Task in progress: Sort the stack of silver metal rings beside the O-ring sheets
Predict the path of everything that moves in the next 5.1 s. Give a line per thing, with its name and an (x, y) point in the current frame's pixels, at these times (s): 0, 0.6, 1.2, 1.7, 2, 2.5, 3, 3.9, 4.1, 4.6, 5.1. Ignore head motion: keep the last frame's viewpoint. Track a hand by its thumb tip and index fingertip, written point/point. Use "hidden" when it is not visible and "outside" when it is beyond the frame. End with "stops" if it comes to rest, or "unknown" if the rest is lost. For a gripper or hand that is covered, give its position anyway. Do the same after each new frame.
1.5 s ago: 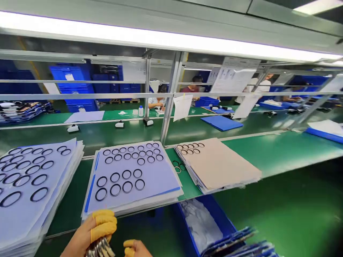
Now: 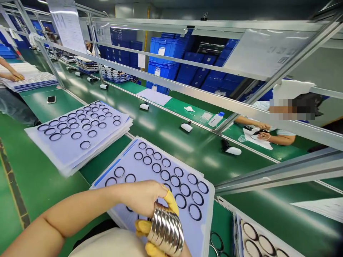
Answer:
stack of silver metal rings: (166, 230) (163, 254) (149, 229) (146, 251) (141, 255) (141, 240) (133, 233) (123, 253) (127, 245) (138, 251) (133, 247)
left hand: (162, 212)/(176, 220) (161, 233)/(172, 247) (132, 245)/outside outside (133, 229)/outside (135, 231)/(133, 243) (131, 218)/(136, 234) outside outside outside (128, 239)/(120, 252)
right hand: (151, 251)/(145, 223) outside/(139, 226) (126, 229)/(122, 229) outside/(138, 204) outside/(142, 204) outside/(127, 217) outside/(99, 243) outside/(103, 240) outside/(113, 237) outside/(131, 211) outside/(135, 203)

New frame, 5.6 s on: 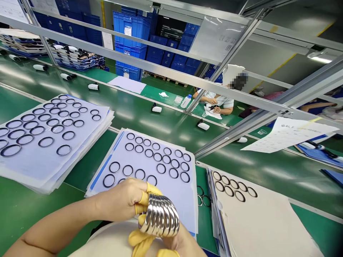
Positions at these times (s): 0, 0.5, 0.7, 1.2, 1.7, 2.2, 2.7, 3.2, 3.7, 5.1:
stack of silver metal rings: (161, 216) (160, 201) (170, 203) (157, 205) (152, 200) (150, 195) (157, 201) (149, 203) (147, 198) (145, 215)
left hand: (153, 206)/(161, 218) (139, 219)/(134, 218) (148, 218)/(152, 230) (155, 203)/(150, 213) (144, 192)/(150, 205) (134, 191)/(129, 199) (138, 205)/(136, 222) (144, 197)/(143, 207) (138, 189)/(145, 198) (140, 214)/(134, 212)
right hand: outside/(140, 221) (144, 256)/(141, 195) (162, 256)/(148, 187) outside/(150, 176) (148, 231)/(134, 216) (142, 231)/(131, 204) (142, 242)/(146, 180) (133, 236)/(141, 179) (131, 228)/(125, 201) (138, 199)/(140, 182)

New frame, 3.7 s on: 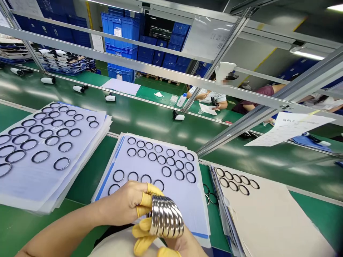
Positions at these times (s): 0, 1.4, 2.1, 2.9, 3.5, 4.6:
stack of silver metal rings: (167, 217) (166, 235) (156, 221) (200, 228) (203, 251) (189, 212)
left hand: (154, 206)/(163, 216) (163, 239)/(154, 234) (138, 211)/(140, 223) (182, 246)/(190, 254) (200, 256)/outside (174, 211)/(183, 210)
right hand: outside/(143, 223) (154, 215)/(151, 193) (139, 256)/(129, 226) outside/(176, 194) outside/(169, 208) (207, 251)/(178, 234)

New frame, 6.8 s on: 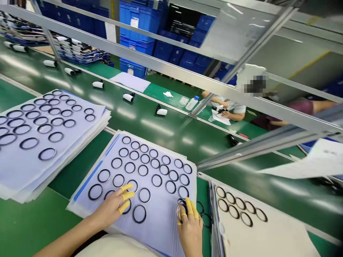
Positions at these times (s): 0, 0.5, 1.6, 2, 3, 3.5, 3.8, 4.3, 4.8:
silver metal ring: (132, 186) (132, 186) (132, 186) (132, 184) (138, 206) (139, 215) (138, 217) hidden hidden
silver metal ring: (144, 195) (144, 195) (144, 195) (144, 192) (162, 219) (145, 198) (139, 189) (130, 178) (130, 177)
left hand: (126, 201)/(135, 196) (129, 208)/(138, 203) (132, 202)/(140, 196) (129, 193)/(130, 194) (126, 212)/(127, 225) (112, 221)/(117, 233) (108, 226)/(112, 229) (104, 181)/(107, 182) (101, 174)/(103, 177)
right hand: (176, 210)/(175, 210) (179, 208)/(172, 205) (175, 230)/(176, 222) (148, 200)/(141, 206) (177, 233)/(168, 231) unknown

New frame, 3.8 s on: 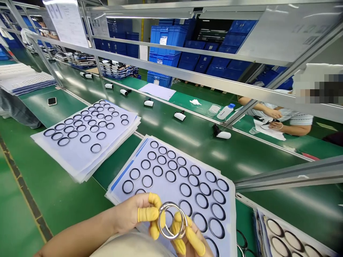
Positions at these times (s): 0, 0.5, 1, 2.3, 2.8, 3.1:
silver metal ring: (167, 192) (155, 180) (155, 178) (175, 209) (175, 217) (176, 219)
silver metal ring: (135, 174) (135, 173) (139, 171) (160, 206) hidden hidden
left hand: (159, 210)/(157, 216) (137, 179)/(139, 180) (135, 172)/(137, 175) (154, 183)/(154, 193) (151, 210)/(153, 213) (155, 203)/(154, 208)

